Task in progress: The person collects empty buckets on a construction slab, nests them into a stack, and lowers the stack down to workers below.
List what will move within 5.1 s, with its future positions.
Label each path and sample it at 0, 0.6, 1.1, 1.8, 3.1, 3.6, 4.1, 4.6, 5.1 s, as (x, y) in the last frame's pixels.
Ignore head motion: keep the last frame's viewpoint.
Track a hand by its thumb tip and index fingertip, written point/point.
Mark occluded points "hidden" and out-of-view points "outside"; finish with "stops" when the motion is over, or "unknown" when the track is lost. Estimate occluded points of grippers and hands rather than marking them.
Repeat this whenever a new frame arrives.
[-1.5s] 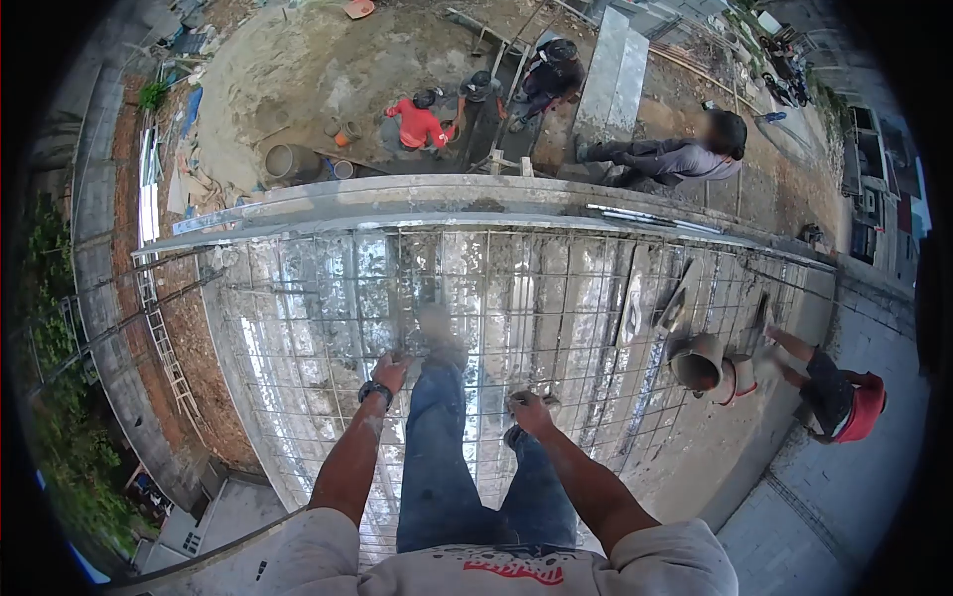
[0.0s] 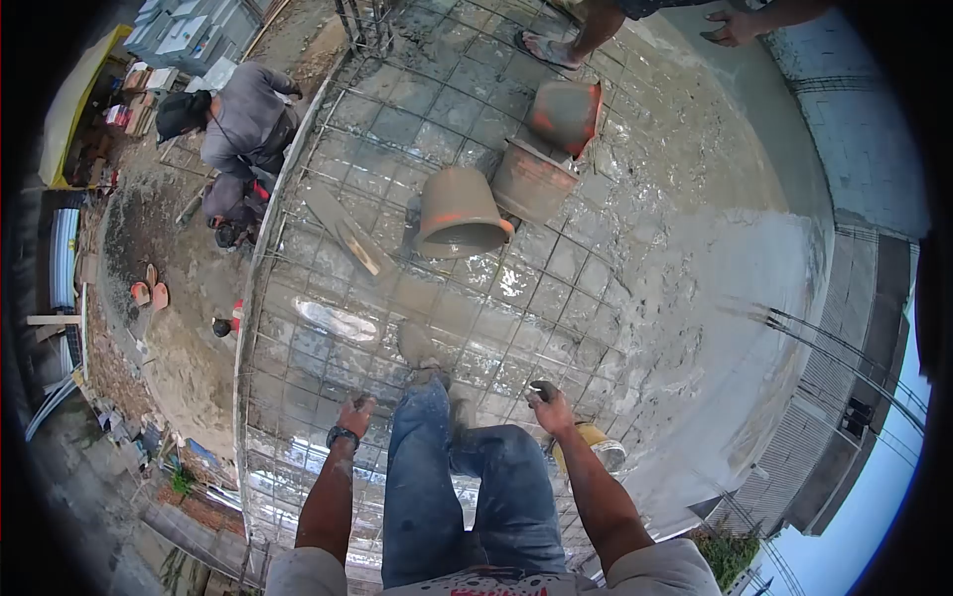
cement-coated orange bucket: (462, 213) (457, 218) (455, 241) (406, 277) (440, 271) (433, 260) hidden hidden hidden
cement-coated bucket with orange patches: (532, 180) (531, 166) (556, 189) (421, 240) (444, 261) (434, 258) hidden hidden hidden
cement-coated bucket with red rim: (566, 116) (566, 116) (566, 116) (566, 116) (566, 116) (566, 116) (566, 116) (569, 112) (589, 159)
cement-coated bucket with yellow handle: hidden (495, 77) (495, 77) (495, 77) (481, 125) (421, 259) (433, 253) (446, 212) (444, 225)
left hand: (373, 401)/(361, 397) (436, 248)/(410, 232) (431, 250)/(412, 253) (357, 270)/(354, 275) (427, 299)/(417, 311) (404, 302)/(418, 302) (435, 294)/(420, 306) (451, 250)/(430, 274) (449, 266)/(422, 293)
right hand: (529, 393)/(535, 386) (554, 167)/(568, 142) (583, 180)/(593, 175) (470, 275)/(453, 259) (493, 109)/(497, 98) (435, 295)/(434, 267) (563, 209)/(575, 205) (585, 118)/(596, 117) (612, 143)/(612, 147)

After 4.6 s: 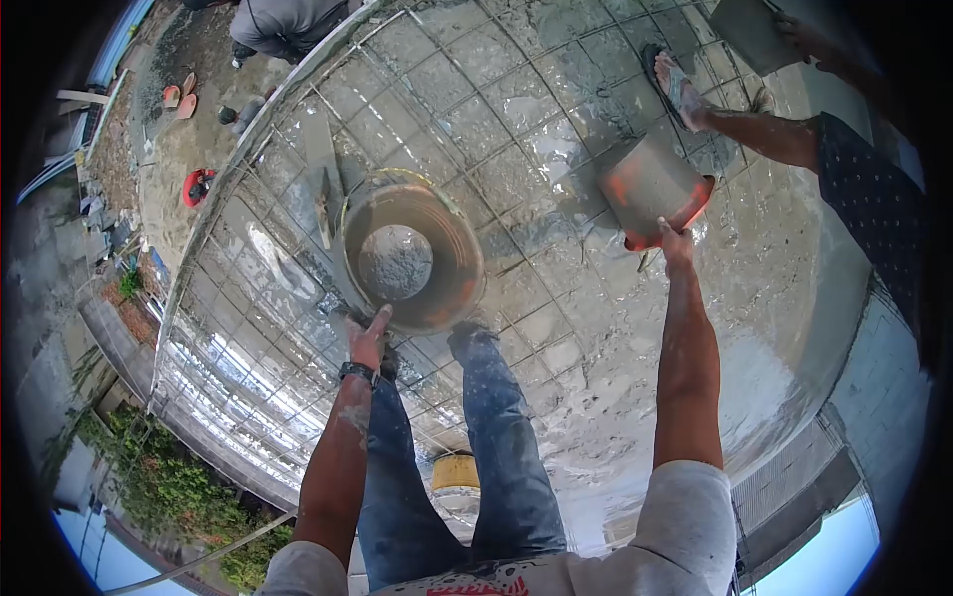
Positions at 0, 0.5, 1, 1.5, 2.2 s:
cement-coated bucket with red rim: (654, 191) (628, 284) (503, 343) (386, 318) (391, 311)
cement-coated bucket with yellow handle: (410, 256) (407, 259) (385, 278) (330, 275) (332, 270)
left hand: (390, 307)/(365, 305) (387, 310)/(353, 312) (372, 326)/(347, 319) (313, 342)/(338, 330) (346, 365)/(340, 365)
right hand: (664, 221)/(678, 223) (663, 305)/(659, 306) (490, 438)/(503, 430) (298, 377)/(302, 364) (467, 298)/(500, 268)

